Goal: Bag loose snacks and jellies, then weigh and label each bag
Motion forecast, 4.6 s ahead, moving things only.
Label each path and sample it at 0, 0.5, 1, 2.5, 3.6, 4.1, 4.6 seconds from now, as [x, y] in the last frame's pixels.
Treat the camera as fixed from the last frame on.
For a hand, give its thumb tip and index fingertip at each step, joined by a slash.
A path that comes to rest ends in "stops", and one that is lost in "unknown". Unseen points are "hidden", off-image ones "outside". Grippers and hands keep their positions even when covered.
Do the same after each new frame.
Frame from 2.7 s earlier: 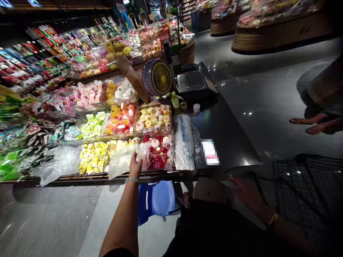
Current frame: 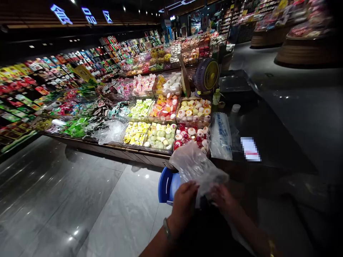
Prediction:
clear plastic bag: [197, 168] [189, 208] [171, 177] [172, 152] [170, 148] [168, 150] [165, 152]
red jelly cup: hidden hidden hidden hidden [193, 141] [170, 151] [162, 149]
left hand: [195, 190]/[198, 184] [166, 207]/[166, 199] unknown
right hand: [216, 190]/[214, 184] [209, 213]/[211, 212] [187, 168]/[190, 169] [177, 149]/[176, 147] [192, 141]/[194, 140] [173, 152]/[171, 149] [182, 146]/[186, 147]

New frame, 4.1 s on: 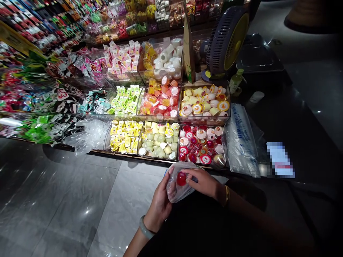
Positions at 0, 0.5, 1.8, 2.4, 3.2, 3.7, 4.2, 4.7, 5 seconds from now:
clear plastic bag: [180, 182] [177, 186] [182, 186] [176, 190] [176, 184] [184, 176] [194, 153] [197, 152] [199, 151]
red jelly cup: [182, 178] [170, 180] [178, 178] [170, 183] hidden hidden hidden hidden hidden
red jelly cup: hidden [182, 153] [182, 153] [182, 154] [175, 180] [178, 169] [193, 146] hidden hidden
yellow pudding cup: hidden hidden hidden hidden hidden hidden [200, 134] [206, 131] [208, 128]
right hand: [186, 181]/[181, 173] [192, 158]/[196, 157] [195, 165]/[194, 169] [180, 160]/[183, 155] [181, 189]/[179, 179] [204, 139]/[202, 142] [202, 133]/[201, 131] [215, 130]/[211, 132] [219, 131]/[214, 132]

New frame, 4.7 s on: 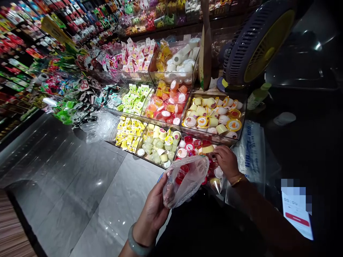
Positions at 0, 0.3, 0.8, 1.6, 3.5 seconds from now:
clear plastic bag: [183, 181] [186, 180] [178, 177] [180, 174] [176, 180]
yellow pudding cup: [207, 150] [205, 154] [187, 170] [187, 171] [175, 175]
right hand: [217, 152]/[211, 153] [216, 161]/[210, 161] [198, 164]/[193, 163] [200, 155]/[200, 153] [184, 176]/[181, 166]

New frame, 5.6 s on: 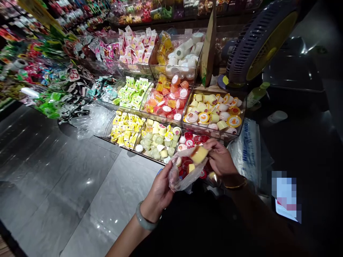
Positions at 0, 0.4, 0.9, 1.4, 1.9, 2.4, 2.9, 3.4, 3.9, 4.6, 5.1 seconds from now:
yellow pudding cup: [199, 154] [180, 161] [181, 162] [180, 163] [180, 163] [179, 162] [181, 162] [184, 163] [182, 163] [179, 163] [176, 164]
pale pink jelly cup: hidden [213, 145] [213, 145] [213, 147] [203, 156] hidden hidden hidden hidden hidden hidden
jelly cup with red-rimmed lid: hidden hidden hidden hidden hidden hidden [220, 157] [222, 154] [189, 162] [188, 168] [184, 167]
left hand: [173, 161]/[174, 172] [172, 162]/[174, 166] [173, 163]/[176, 165] [173, 164]/[176, 164] [173, 161]/[176, 167] [174, 162]/[177, 165] [175, 162]/[177, 165] [175, 162]/[181, 164] [173, 163]/[179, 162] [172, 164]/[176, 161] [170, 164]/[174, 165]
right hand: [204, 148]/[205, 150] [219, 149]/[215, 147] [209, 154]/[213, 149] [211, 148]/[213, 145] [202, 158]/[200, 146] [222, 157]/[219, 155] [216, 169]/[216, 160] [215, 156]/[223, 148] [186, 170]/[191, 154] [211, 162]/[206, 162] [210, 152]/[207, 153]

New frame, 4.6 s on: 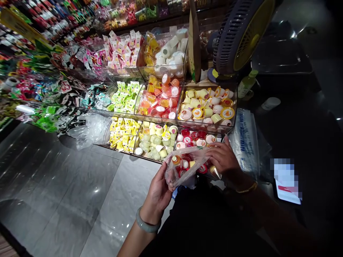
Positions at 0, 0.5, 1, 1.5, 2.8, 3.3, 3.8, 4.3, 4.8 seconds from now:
clear plastic bag: [185, 166] [184, 167] [184, 163] [183, 166] [185, 161] [183, 167] [186, 168] [186, 180] [178, 217]
yellow pudding cup: hidden hidden hidden hidden [189, 113] [182, 163] [177, 168] [174, 177] [164, 215]
left hand: [169, 162]/[173, 159] [166, 163]/[171, 163] [167, 160]/[171, 161] [167, 163]/[173, 167] [167, 162]/[172, 174] [168, 160]/[174, 167] [165, 163]/[174, 163] [158, 174]/[164, 186] [147, 211]/[160, 205]
right hand: [208, 157]/[203, 156] [206, 147]/[203, 148] [202, 133]/[199, 136] [187, 133]/[184, 133] [198, 116]/[197, 119] [190, 161]/[186, 162] [203, 148]/[203, 149] [213, 157]/[209, 156] [202, 202]/[200, 198]

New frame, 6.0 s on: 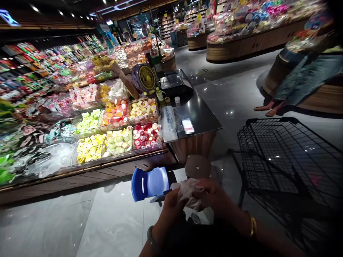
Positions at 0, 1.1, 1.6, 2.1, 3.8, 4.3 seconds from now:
clear plastic bag: [192, 194] [198, 125] [205, 104] [215, 94] [199, 38] [176, 49]
left hand: [191, 197]/[190, 194] [190, 129]/[183, 122] [200, 108]/[203, 110] [205, 93]/[206, 96] unknown
right hand: [191, 191]/[192, 200] [205, 109]/[202, 116] [209, 97]/[214, 102] [215, 92]/[210, 94] [193, 36]/[194, 36] [168, 38]/[168, 42]

